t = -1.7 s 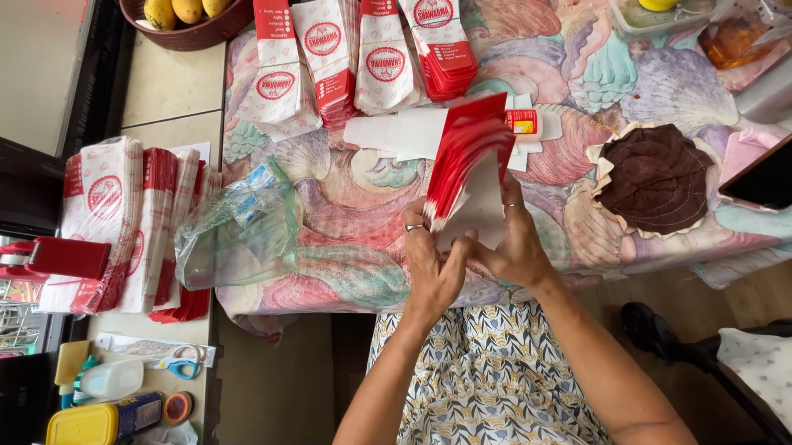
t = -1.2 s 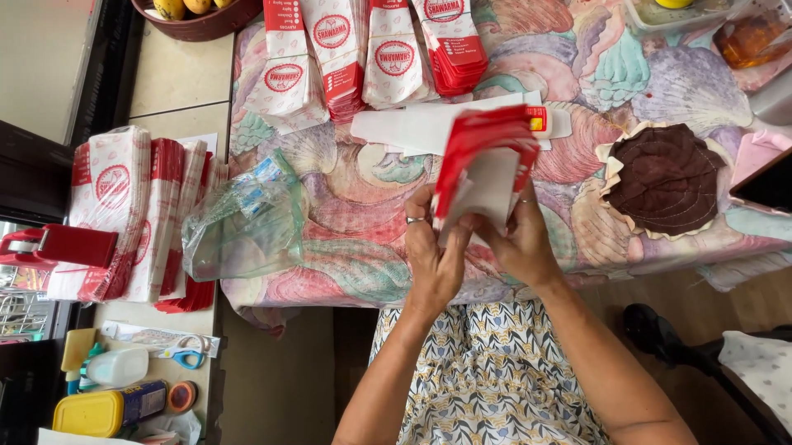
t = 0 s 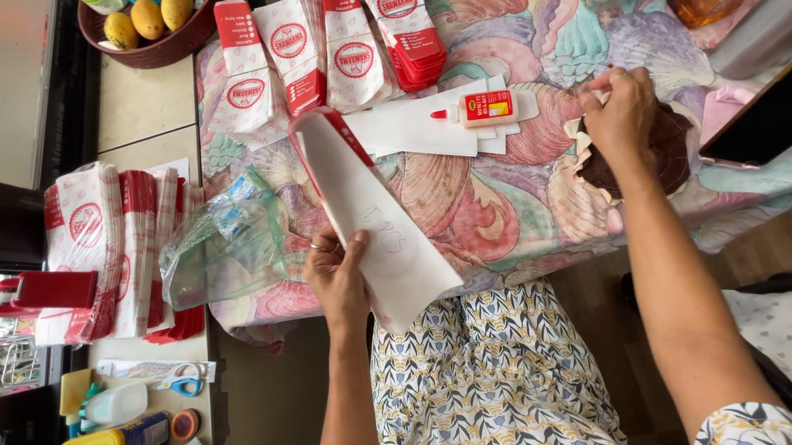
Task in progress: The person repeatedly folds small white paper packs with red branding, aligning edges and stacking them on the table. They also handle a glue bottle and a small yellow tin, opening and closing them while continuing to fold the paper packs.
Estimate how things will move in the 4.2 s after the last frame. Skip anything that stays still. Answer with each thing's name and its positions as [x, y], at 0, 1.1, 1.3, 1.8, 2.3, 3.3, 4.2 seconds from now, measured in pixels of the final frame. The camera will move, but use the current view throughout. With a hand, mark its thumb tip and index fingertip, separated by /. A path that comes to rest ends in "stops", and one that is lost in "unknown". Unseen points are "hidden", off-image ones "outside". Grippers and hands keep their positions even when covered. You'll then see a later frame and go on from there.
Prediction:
stack of red and white paper packs: [371, 222] [383, 299] [373, 312] [345, 314] [346, 337] [313, 329] [374, 381]
thin rubber band: hidden [439, 193] [377, 278] hidden hidden hidden hidden
left hand: [368, 234]/[354, 236] [390, 289]/[372, 243] [388, 297]/[369, 260] [369, 320]/[373, 293] [360, 348]/[372, 352] [348, 348]/[330, 370] [385, 401]/[378, 409]
right hand: [581, 99]/[587, 94] [470, 203]/[453, 161] [407, 272]/[396, 228] [395, 281]/[362, 252] [431, 293]/[383, 248] [374, 277]/[354, 231] [404, 247]/[391, 226]

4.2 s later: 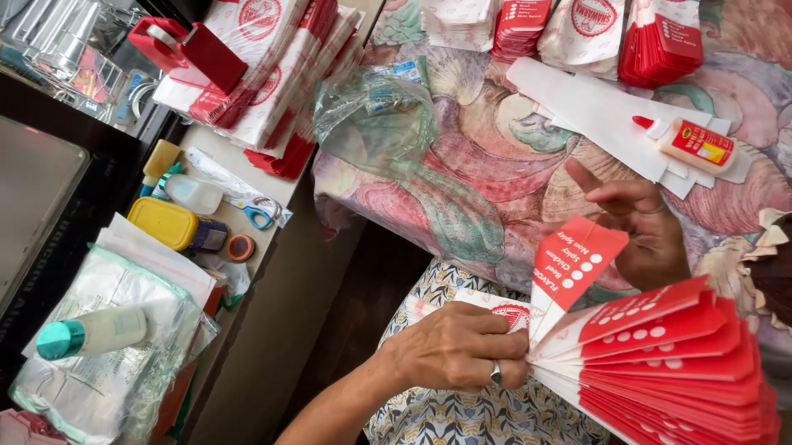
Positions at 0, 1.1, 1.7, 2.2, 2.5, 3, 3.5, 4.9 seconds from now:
stack of red and white paper packs: [594, 346] [519, 250] [485, 248] [409, 227] [260, 214] [143, 283] [156, 272] [156, 272]
thin rubber band: hidden hidden [477, 264] [413, 231] [303, 247] [134, 273] [144, 264] [144, 264]
red tape dispenser: [192, 52] [192, 52] [192, 52] [192, 52] [192, 52] [192, 52] [192, 52] [150, 58]
left hand: [521, 362]/[501, 363] [479, 286]/[452, 294] [456, 275]/[458, 258] [375, 252]/[377, 243] [233, 265]/[230, 260] [86, 333]/[14, 317] [78, 318]/outside [162, 46]/[111, 61]
right hand: [596, 233]/[595, 205] [601, 276]/[606, 227] [493, 253]/[531, 207] [433, 278]/[435, 242] [322, 300]/[312, 243] [195, 292]/[200, 276] [205, 286]/[220, 260] [672, 163]/[695, 126]

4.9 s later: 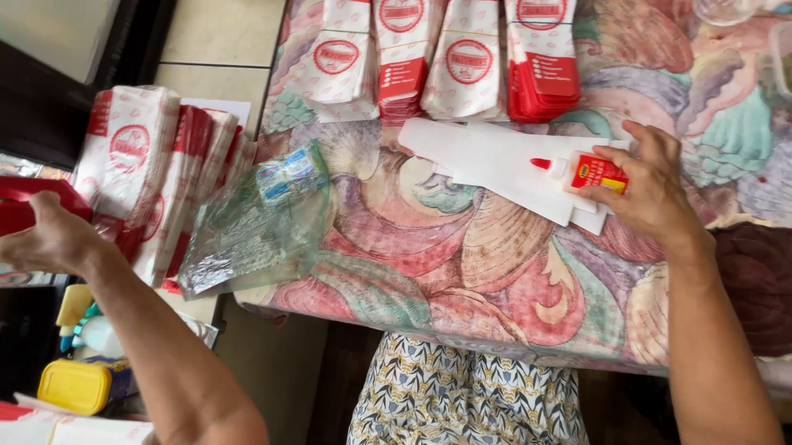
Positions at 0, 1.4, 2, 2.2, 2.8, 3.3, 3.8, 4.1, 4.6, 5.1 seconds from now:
white glue bottle with red label: [594, 174] [503, 278] [474, 321] [438, 294] [454, 289] [468, 285] [488, 327] [481, 363] [492, 356] [500, 374]
red and white glue nozzle cap: [546, 164] [528, 254] [519, 315] [515, 308] [506, 291] [498, 278] [518, 316] [512, 334] [534, 343] [643, 351]
red tape dispenser: [37, 208] [355, 151] stops
left hand: [43, 195]/outside [543, 299]/[526, 258] [502, 349]/[506, 309] [488, 309]/[499, 291] [479, 304]/[477, 279] [438, 298]/[430, 277] [481, 364]/[491, 346] [495, 393]/[508, 359] [493, 378]/[519, 356] [487, 374]/[547, 379]
right hand: [584, 195]/[600, 151] [501, 294]/[526, 267] [527, 320]/[524, 302] [528, 270]/[529, 313] [502, 277]/[508, 297] [476, 262]/[509, 290] [476, 306]/[507, 330] [477, 360]/[512, 344] [528, 364]/[517, 335] [624, 375]/[625, 348]

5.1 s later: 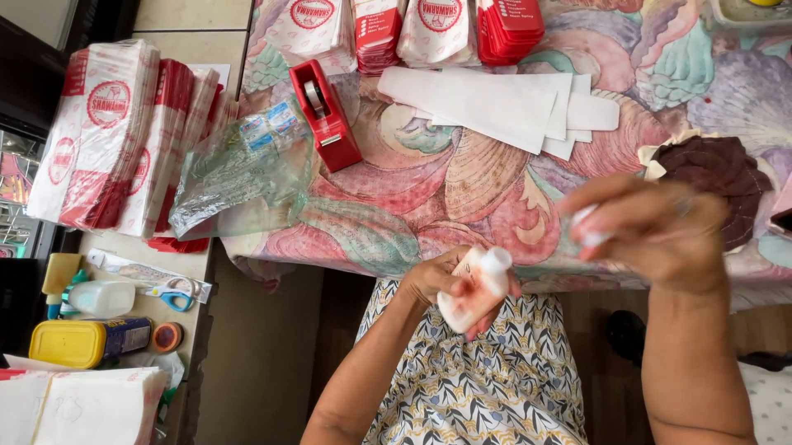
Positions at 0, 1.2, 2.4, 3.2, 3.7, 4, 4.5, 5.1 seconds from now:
white glue bottle with red label: [473, 292] [484, 202] hidden [514, 185] stops
red and white glue nozzle cap: [590, 227] hidden hidden [539, 187] stops
blue luncheon meat tin: [119, 337] [119, 337] [193, 260] [609, 215] [587, 205] [596, 209] stops
yellow plastic lid: [67, 344] [67, 344] [168, 250] [633, 204] [610, 197] [614, 203] [602, 198] [603, 200]
small translucent plastic bottle: [104, 298] [104, 298] [104, 298] [307, 196] [454, 175] stops
shiny teal bottle cap: [69, 298] [69, 298] [69, 298] [270, 191] [456, 158] stops
left hand: [459, 290]/[517, 292] [352, 242]/[319, 223] [131, 313]/[96, 322] [305, 181]/[251, 203] [504, 213]/[468, 183] [614, 241]/[563, 177] [600, 234]/[576, 173] [612, 234]/[571, 175]
right hand: [578, 259]/[576, 231] [430, 176]/[431, 159] [204, 284]/[179, 235] [613, 250]/[638, 229] [594, 231]/[638, 186] [608, 240]/[632, 191] [589, 246]/[626, 171] [590, 251]/[629, 170]

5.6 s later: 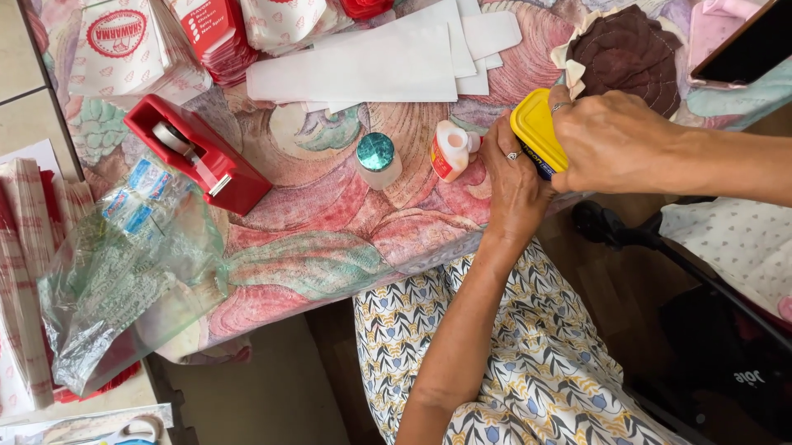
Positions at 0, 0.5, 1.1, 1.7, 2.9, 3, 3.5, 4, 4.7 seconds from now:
blue luncheon meat tin: [540, 143] [545, 144] [558, 140] [562, 139] [572, 139] stops
yellow plastic lid: [543, 129] [553, 130] [582, 114] [598, 93] [609, 123] stops
small translucent plastic bottle: [380, 166] [380, 166] [380, 166] [380, 166] [450, 246] [466, 252] [511, 396] [485, 408] [373, 188]
shiny teal bottle cap: [375, 151] [375, 151] [375, 151] [375, 151] [464, 228] [486, 246] [546, 369] [657, 352] [462, 196]
left hand: [559, 160]/[504, 116] [577, 169]/[509, 117] [578, 167]/[511, 119] [584, 168]/[513, 114] [469, 241]/[434, 207] [493, 254]/[455, 228] [554, 379]/[576, 357] [451, 431]/[504, 431] [410, 196]/[363, 167]
right hand: [557, 182]/[558, 92] [567, 187]/[565, 116] [592, 152]/[547, 116] [638, 69]/[594, 93] [496, 280]/[498, 202] [464, 281]/[486, 217] [561, 429]/[533, 375] [776, 348]/[713, 397] [465, 212]/[478, 192]

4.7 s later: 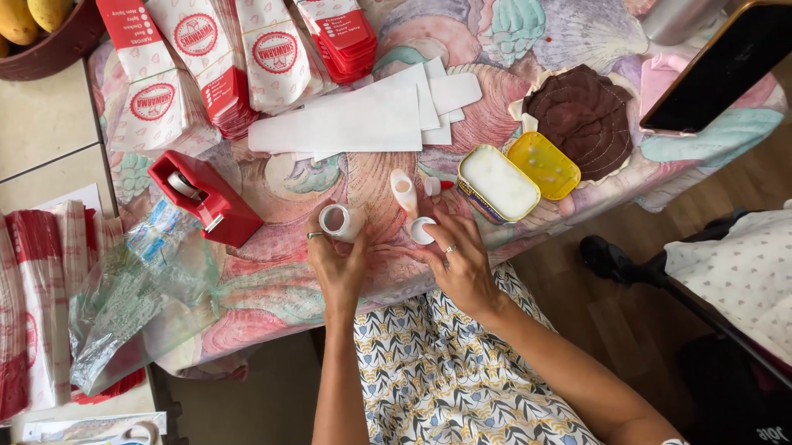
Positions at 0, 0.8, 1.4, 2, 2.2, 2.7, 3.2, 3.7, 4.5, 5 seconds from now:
blue luncheon meat tin: [496, 184] [499, 185] [498, 184] [498, 185] [498, 184] [496, 187] [482, 179] [464, 189] [475, 232] [469, 238]
small translucent plastic bottle: [343, 222] [343, 223] [343, 223] [343, 223] [343, 223] [343, 223] [343, 223] [338, 227] [410, 253] [410, 257]
left hand: [373, 230]/[331, 205] [465, 184]/[456, 185] [454, 189]/[456, 191] [451, 178]/[454, 180] [454, 181]/[459, 186] [420, 257]/[420, 273] [367, 251]/[362, 267] [364, 237]/[309, 218] [418, 266]/[378, 241] [419, 266]/[381, 245]
right hand: [417, 245]/[426, 227] [486, 220]/[532, 189] [485, 217]/[524, 190] [484, 217]/[522, 188] [484, 218]/[524, 188] [488, 216]/[528, 183] [476, 210]/[515, 167] [464, 222]/[494, 172] [488, 258]/[521, 203] [483, 260]/[517, 209]

